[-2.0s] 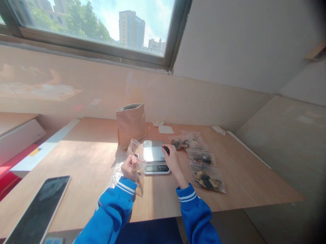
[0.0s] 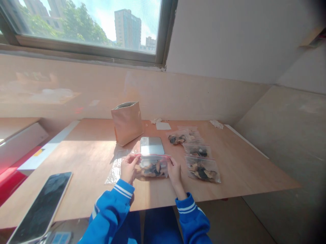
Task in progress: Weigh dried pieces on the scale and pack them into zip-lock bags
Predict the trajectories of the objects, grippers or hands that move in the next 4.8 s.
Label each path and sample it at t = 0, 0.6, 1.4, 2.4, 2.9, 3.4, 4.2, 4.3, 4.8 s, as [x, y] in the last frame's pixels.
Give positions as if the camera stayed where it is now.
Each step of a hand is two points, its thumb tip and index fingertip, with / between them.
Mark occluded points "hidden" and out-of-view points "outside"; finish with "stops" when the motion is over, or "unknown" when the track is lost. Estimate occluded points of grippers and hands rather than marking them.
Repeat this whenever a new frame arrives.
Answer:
left hand: [140, 155]/[139, 157] [137, 156]/[137, 156] [140, 158]/[139, 158] [143, 160]/[141, 160] [144, 161]/[143, 160] [145, 163]/[144, 162] [149, 163]/[148, 163] [150, 163]/[149, 164] [152, 163]/[150, 164]
right hand: [167, 156]/[162, 157] [171, 157]/[166, 157] [169, 158]/[167, 158] [165, 160]/[163, 160] [164, 161]/[163, 161] [163, 162]/[162, 163] [159, 162]/[158, 164] [158, 163]/[158, 164] [156, 163]/[156, 166]

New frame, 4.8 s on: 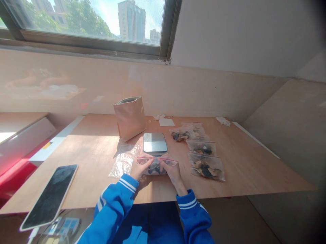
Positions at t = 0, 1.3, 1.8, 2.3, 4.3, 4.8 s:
clear zip-lock bag with red seal: [157, 166] [163, 159] [186, 141] [186, 143] stops
brown paper pouch with red label: [130, 119] [130, 119] [130, 119] [138, 129] [144, 139] [145, 140]
left hand: [154, 159]/[153, 160] [148, 146]/[157, 150] [121, 135]/[109, 129] [126, 138]/[126, 133] [125, 143]/[129, 133] [125, 142]/[129, 133]
right hand: [158, 159]/[158, 162] [183, 145]/[172, 153] [195, 127]/[194, 134] [163, 132]/[157, 127] unknown

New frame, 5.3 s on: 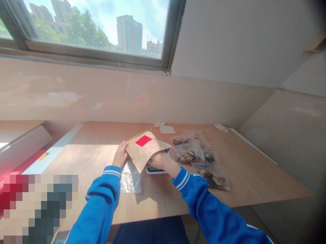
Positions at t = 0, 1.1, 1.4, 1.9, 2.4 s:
brown paper pouch with red label: [146, 148] [141, 133] [142, 135] stops
right hand: [142, 154]/[139, 149] [164, 138]/[160, 142] [159, 138]/[157, 140] [161, 145]/[158, 146] [162, 146]/[159, 145]

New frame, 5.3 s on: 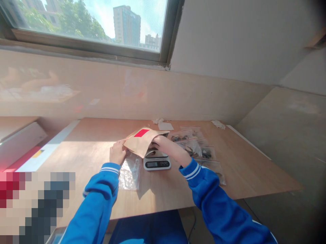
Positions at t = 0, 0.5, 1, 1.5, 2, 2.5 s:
brown paper pouch with red label: [142, 141] [141, 137] [141, 133] stops
small bunch of dried pieces: hidden [158, 130] [163, 144] [161, 145] [160, 149] [160, 149]

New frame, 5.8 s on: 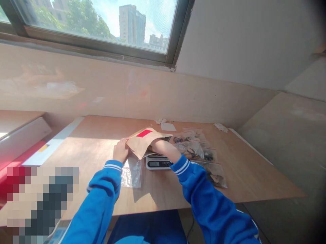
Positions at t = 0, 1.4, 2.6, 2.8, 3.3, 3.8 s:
brown paper pouch with red label: [144, 141] [145, 134] stops
few brown dried pieces: hidden [167, 149] [161, 150] [153, 153] [155, 150] hidden
right hand: [142, 143]/[141, 140] [168, 150]/[165, 148] [160, 149]/[158, 149] [154, 152]/[151, 153] [165, 143]/[159, 143] [155, 145]/[152, 133]

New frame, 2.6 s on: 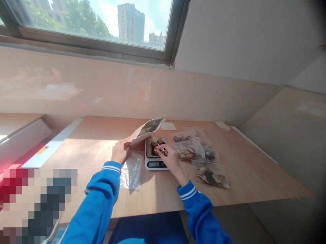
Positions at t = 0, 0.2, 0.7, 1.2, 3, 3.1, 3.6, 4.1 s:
few brown dried pieces: [160, 150] [152, 153] [153, 151] hidden hidden hidden hidden hidden
small brown dried piece: hidden hidden hidden hidden hidden [148, 139] [167, 136] [167, 137]
right hand: [159, 149]/[157, 149] [153, 152]/[150, 153] [164, 143]/[157, 143] [153, 146]/[150, 133] unknown

